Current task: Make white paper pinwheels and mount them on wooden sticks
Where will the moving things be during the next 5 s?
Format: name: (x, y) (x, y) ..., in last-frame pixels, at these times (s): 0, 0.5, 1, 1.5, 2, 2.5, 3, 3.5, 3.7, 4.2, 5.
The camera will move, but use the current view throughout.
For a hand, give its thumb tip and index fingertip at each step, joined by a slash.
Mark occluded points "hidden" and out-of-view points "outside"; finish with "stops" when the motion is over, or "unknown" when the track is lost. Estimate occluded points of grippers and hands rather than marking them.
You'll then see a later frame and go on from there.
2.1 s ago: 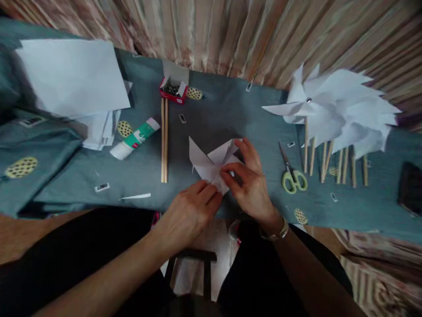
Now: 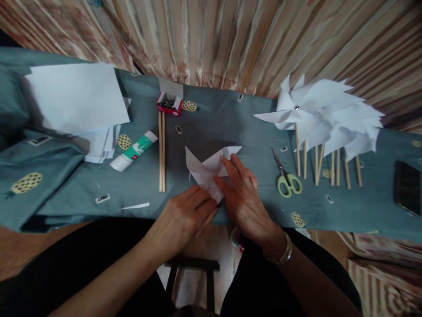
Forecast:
white paper pinwheel: (211, 173) (210, 175) (212, 173) (206, 170) (212, 167) (214, 165) (224, 167) (221, 168) (223, 169) (225, 166) (225, 156)
left hand: (215, 207)/(216, 208) (196, 184)/(193, 176) (214, 188)/(195, 159) (217, 181)/(206, 168) (222, 178)/(212, 166) (221, 171)/(208, 159) (229, 175)/(217, 161) (232, 173)/(216, 152) (235, 177)/(217, 154) (235, 173)/(219, 154) (231, 160)/(222, 151)
right hand: (224, 188)/(209, 178) (222, 185)/(209, 181) (226, 182)/(211, 178) (220, 196)/(208, 177) (221, 207)/(217, 178) (243, 182)/(258, 147) (227, 177)/(226, 174) (222, 178)/(223, 171) (221, 177)/(225, 179) (225, 172)/(224, 175) (227, 162)/(223, 160)

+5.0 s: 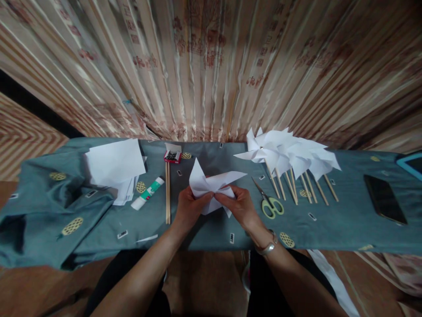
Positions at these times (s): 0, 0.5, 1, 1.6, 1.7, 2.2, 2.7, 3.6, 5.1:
white paper pinwheel: (213, 190) (210, 188) (175, 173) (94, 166) (92, 168) (95, 169) (97, 173) (105, 174) (165, 177)
left hand: (216, 193)/(211, 187) (213, 189)/(208, 180) (176, 174)/(174, 173) (97, 168)/(93, 164) (95, 170)/(89, 165) (95, 171)/(92, 168) (97, 175)/(92, 171) (103, 177)/(101, 171) (166, 177)/(162, 177)
right hand: (214, 195)/(213, 193) (209, 193)/(210, 192) (206, 192)/(205, 188) (170, 155)/(172, 160) (170, 156)/(173, 160) (167, 159)/(169, 159) (168, 161)/(174, 162) (169, 159)/(173, 161) (227, 191)/(226, 194)

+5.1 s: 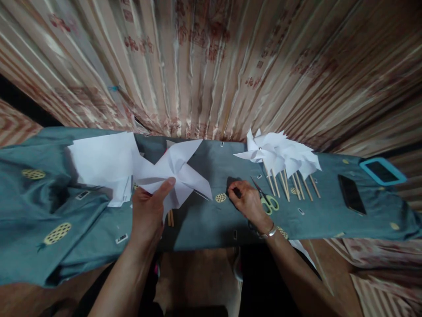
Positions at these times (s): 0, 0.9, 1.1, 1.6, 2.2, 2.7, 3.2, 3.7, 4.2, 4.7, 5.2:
white paper pinwheel: (175, 176) (194, 175) (198, 177) (206, 181) (219, 186) (220, 188) (221, 189) (221, 190) (222, 191) (221, 189) (226, 193)
small metal thumbtack: hidden (228, 190) (229, 195) (239, 188) (222, 197) (225, 195) (226, 195) (226, 195) (227, 196) (225, 195) (229, 198)
left hand: (178, 177)/(170, 176) (198, 176)/(189, 174) (201, 177)/(193, 174) (207, 182)/(201, 178) (225, 190)/(219, 186) (227, 191)/(219, 188) (228, 193)/(220, 188) (227, 194)/(219, 189) (230, 196)/(221, 183) (227, 195)/(219, 185) (231, 199)/(225, 191)
right hand: (230, 190)/(228, 193) (229, 191)/(227, 194) (231, 194)/(229, 196) (240, 189)/(240, 191) (228, 198)/(223, 200) (229, 197)/(226, 200) (231, 197)/(228, 199) (231, 196)/(228, 199) (229, 196)/(228, 198) (227, 195)/(240, 175) (229, 199)/(231, 188)

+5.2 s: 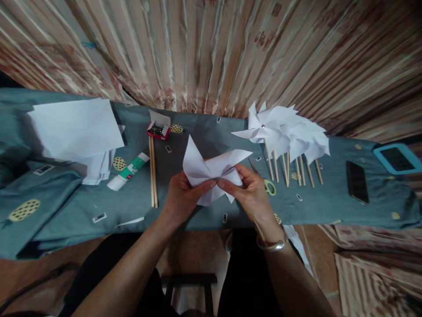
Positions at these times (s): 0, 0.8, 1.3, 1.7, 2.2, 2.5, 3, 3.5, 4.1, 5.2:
white paper pinwheel: (214, 174) (214, 181) (213, 183) (214, 183) (215, 184) (215, 184) (215, 183) (216, 185) (219, 184) (230, 191)
left hand: (218, 182)/(214, 173) (216, 185)/(214, 180) (215, 187)/(212, 183) (216, 187)/(213, 184) (217, 187)/(214, 185) (218, 186)/(213, 185) (216, 187)/(213, 186) (216, 189)/(214, 186) (203, 186)/(201, 174) (161, 183)/(160, 169)
right hand: (216, 182)/(220, 170) (215, 185)/(216, 185) (216, 188)/(216, 189) (216, 188)/(216, 188) (216, 189)/(218, 190) (216, 189)/(218, 193) (217, 189)/(219, 190) (217, 189)/(217, 188) (222, 186)/(221, 182) (235, 192)/(232, 190)

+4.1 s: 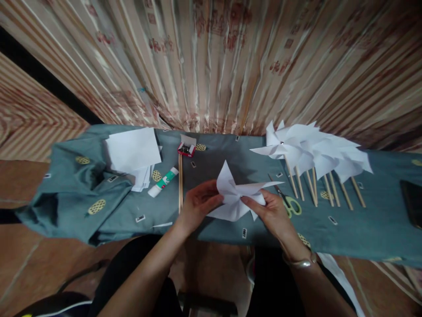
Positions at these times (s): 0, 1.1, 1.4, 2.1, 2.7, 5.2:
white paper pinwheel: (238, 196) (249, 204) (258, 212) (281, 219) (286, 214) (281, 224)
wooden stick: (182, 182) (188, 188) (212, 194) (241, 194) (253, 202) hidden
left hand: (224, 197)/(222, 187) (187, 193)/(187, 181) (205, 207)/(208, 206) (227, 205)/(225, 215) (230, 214)/(229, 219) unknown
right hand: (241, 198)/(241, 195) (254, 205)/(251, 204) (263, 217)/(259, 215) (285, 220)/(283, 213) (299, 217)/(295, 204) (292, 220)/(275, 206)

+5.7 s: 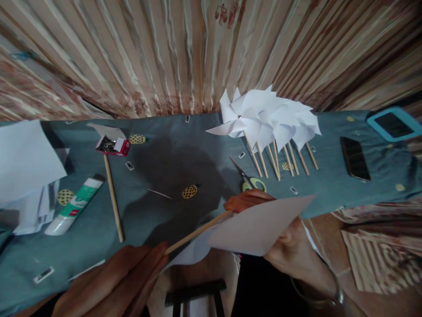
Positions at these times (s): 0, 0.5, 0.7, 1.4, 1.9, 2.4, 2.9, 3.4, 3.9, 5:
white paper pinwheel: (231, 231) (215, 220) (217, 213) (198, 159) (163, 129) (180, 137) (178, 137) (191, 142) (197, 146) (196, 143)
wooden stick: hidden (207, 215) (204, 209) (172, 197) (173, 195) (184, 198) (185, 203) (189, 204) (189, 205) (191, 210)
small metal thumbtack: hidden hidden hidden (198, 159) (163, 127) (180, 135) (180, 136) (191, 142) (197, 144) (196, 142)
right hand: (235, 228)/(223, 223) (230, 213)/(216, 214) (228, 207)/(216, 199) (245, 171)/(246, 152) (234, 161)/(224, 155) (223, 162)/(218, 164) (199, 182)/(200, 188) (241, 153)/(235, 157) (230, 159)/(229, 158) (195, 199)/(199, 203)

